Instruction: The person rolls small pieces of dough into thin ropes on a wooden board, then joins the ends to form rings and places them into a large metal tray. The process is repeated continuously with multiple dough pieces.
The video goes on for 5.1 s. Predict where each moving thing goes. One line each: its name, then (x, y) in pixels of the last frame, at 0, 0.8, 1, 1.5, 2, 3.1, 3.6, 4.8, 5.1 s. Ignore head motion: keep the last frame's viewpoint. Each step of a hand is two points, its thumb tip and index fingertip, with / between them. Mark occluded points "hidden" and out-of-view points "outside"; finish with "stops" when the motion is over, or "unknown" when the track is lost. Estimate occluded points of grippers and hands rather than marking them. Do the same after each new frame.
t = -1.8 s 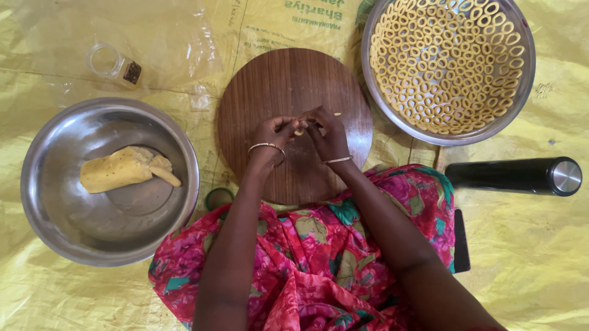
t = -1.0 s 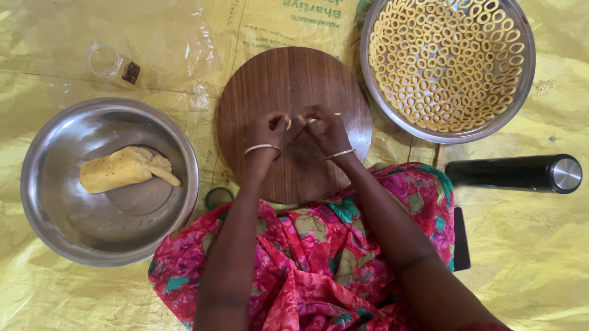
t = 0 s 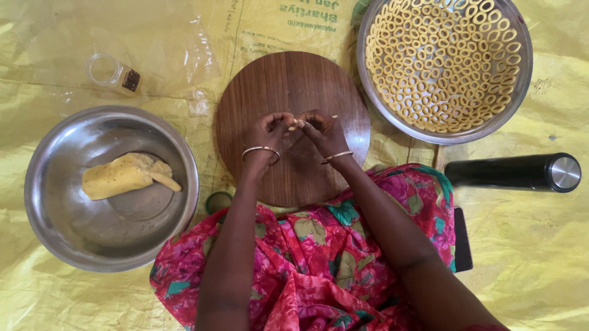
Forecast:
small dough ring: (293, 124) (293, 126) (291, 125) (270, 123) (267, 121) hidden (285, 141) stops
small dough ring: hidden hidden hidden hidden hidden (298, 126) (283, 119) (290, 121) (267, 126)
thin dough strand: (318, 119) (317, 114) (317, 113) (316, 110) (295, 120) (305, 120) (308, 118) (316, 115) (325, 105)
left hand: (290, 119)/(291, 117) (286, 119)/(288, 118) (286, 120)/(285, 114) (298, 135)/(293, 132) (284, 120)/(286, 119) (296, 122)/(293, 116) (280, 114)/(277, 110) (287, 117)/(284, 108) (304, 126)/(305, 113)
right hand: (300, 124)/(299, 121) (302, 123)/(300, 119) (302, 122)/(299, 118) (316, 108)/(316, 101) (303, 139)/(302, 129) (306, 119)/(301, 112) (309, 117)/(306, 111) (315, 112)/(312, 102) (326, 106)/(323, 99)

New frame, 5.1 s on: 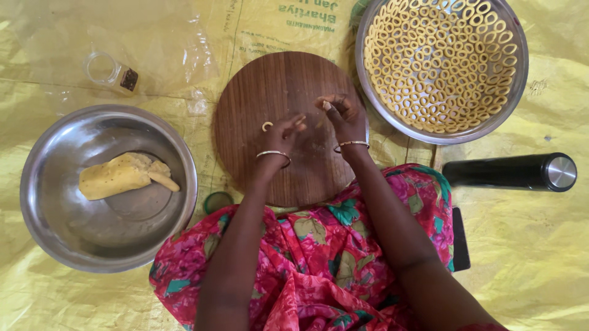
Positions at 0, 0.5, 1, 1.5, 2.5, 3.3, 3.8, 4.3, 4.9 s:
small dough ring: (267, 126) hidden hidden hidden (294, 130) stops
small dough ring: hidden hidden (297, 123) (298, 123) (286, 116) (298, 122) (295, 124) (300, 121) (380, 89)
thin dough strand: (325, 106) (290, 119) (299, 110) (306, 110) (312, 130) stops
left hand: (304, 126)/(304, 113) (283, 117)/(288, 117) (290, 116)/(292, 115) (295, 119)/(295, 118) (282, 113)/(283, 110) (293, 121)/(292, 116) (289, 118)/(291, 114) (291, 114)/(294, 112) (303, 129)/(297, 114)
right hand: (326, 106)/(323, 100) (302, 129)/(303, 121) (305, 119)/(307, 112) (311, 119)/(305, 109) (307, 121)/(306, 111) (300, 125)/(303, 114) (304, 122)/(303, 111) (305, 122)/(301, 118) (383, 89)/(387, 89)

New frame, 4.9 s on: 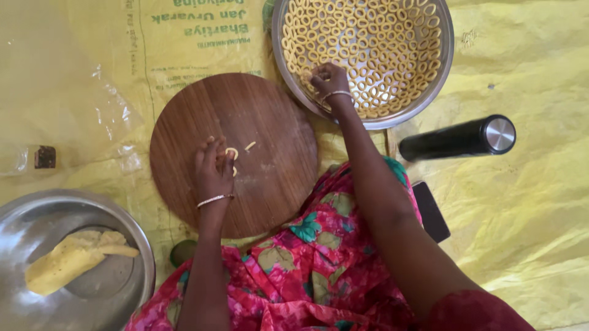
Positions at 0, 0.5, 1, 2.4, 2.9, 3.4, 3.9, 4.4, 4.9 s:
small dough ring: (232, 154) (232, 154) (232, 154) (225, 149) (304, 79) (302, 91) (301, 94) hidden hidden
left hand: (233, 152)/(222, 139) (232, 152)/(224, 140) (231, 152)/(223, 141) (216, 154)/(214, 146) (209, 159)/(212, 154) (212, 157)/(216, 152) (212, 157)/(215, 152) (208, 156)/(211, 151) (198, 153)/(198, 148)
right hand: (310, 75)/(315, 72) (301, 77)/(305, 73) (301, 77)/(302, 78) (227, 147)/(227, 142) (305, 81)/(309, 78) (305, 89)/(308, 83) (301, 94)/(304, 88) (305, 89)/(303, 84) (234, 170)/(230, 162)

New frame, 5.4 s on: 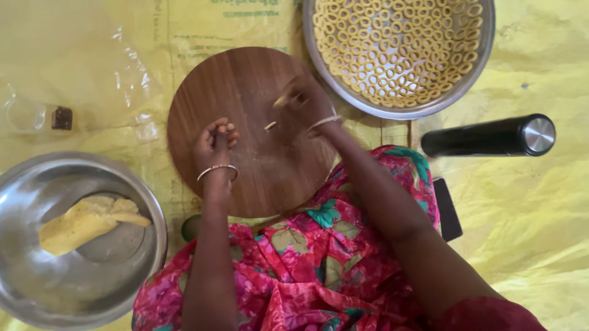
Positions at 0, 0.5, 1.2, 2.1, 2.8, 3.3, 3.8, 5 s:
small dough ring: (281, 101) (338, 77) (334, 79) hidden hidden hidden hidden hidden
small dough ring: hidden hidden hidden (228, 137) (234, 129) (237, 129) (250, 121) (318, 69)
left hand: (222, 126)/(224, 121) (224, 129)/(226, 124) (225, 128)/(228, 123) (204, 125)/(202, 122) (234, 131)/(229, 132) (236, 130)/(233, 125) (242, 122)/(244, 115) (242, 123)/(238, 117)
right hand: (283, 101)/(287, 95) (339, 74)/(344, 70) (338, 78)/(340, 75) (334, 63)/(333, 58) (271, 115)/(264, 109) (355, 109)/(360, 99) (322, 95)/(326, 84) (318, 70)/(323, 67)

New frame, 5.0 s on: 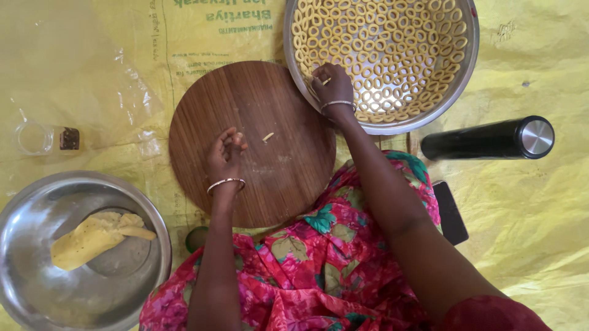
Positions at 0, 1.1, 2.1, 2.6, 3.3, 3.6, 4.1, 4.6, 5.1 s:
thin dough strand: (268, 137) (268, 137) hidden hidden (271, 159) hidden hidden hidden hidden
finger-sized dough piece: (138, 232) (138, 232) (138, 232) (151, 209) (169, 177) (261, 150) (244, 142) hidden hidden
left hand: (238, 136)/(234, 130) (236, 137)/(232, 129) (240, 124)/(232, 117) (102, 188)/(84, 198) (187, 168)/(174, 160) (259, 158)/(252, 140) (248, 138)/(253, 128) (237, 137)/(234, 123) (203, 136)/(201, 127)
right hand: (313, 80)/(318, 77) (322, 76)/(324, 73) (267, 133)/(266, 124) (292, 135)/(282, 128) (276, 142)/(269, 141) (272, 139)/(260, 138) (255, 155)/(240, 141) (253, 158)/(240, 147) (262, 166)/(246, 147)

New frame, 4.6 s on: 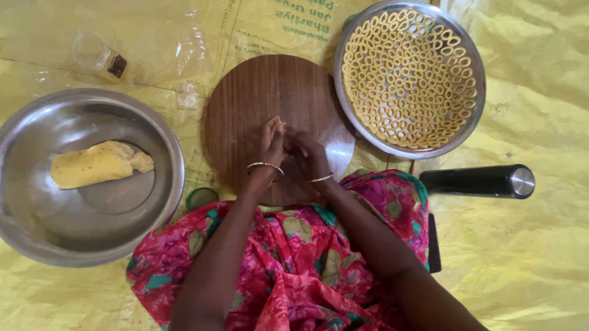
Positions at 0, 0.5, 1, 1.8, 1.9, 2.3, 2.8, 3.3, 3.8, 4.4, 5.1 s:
steel tray of dough rings: (410, 79) (410, 79) (410, 79) (410, 79) (410, 79) (410, 79) (417, 78) (433, 78) stops
finger-sized dough piece: hidden hidden hidden (324, 129) (321, 130) (304, 134) (304, 134) (304, 134) (297, 120) (296, 134) (292, 118)
left hand: (283, 125)/(278, 117) (254, 115)/(251, 108) (243, 110)/(241, 105) (247, 116)/(244, 110) (247, 118)/(243, 110) (250, 122)/(246, 114) (252, 124)/(247, 119) (249, 125)/(246, 121) (254, 121)/(252, 114) stops
right hand: (292, 148)/(285, 134) (291, 160)/(285, 138) (259, 81)/(263, 51) (330, 132)/(330, 118) (325, 134)/(324, 119) (361, 124)/(369, 119) (377, 148)/(388, 135) (381, 127)/(390, 120) (278, 125)/(289, 96) (293, 160)/(294, 132) (275, 130)/(273, 103)

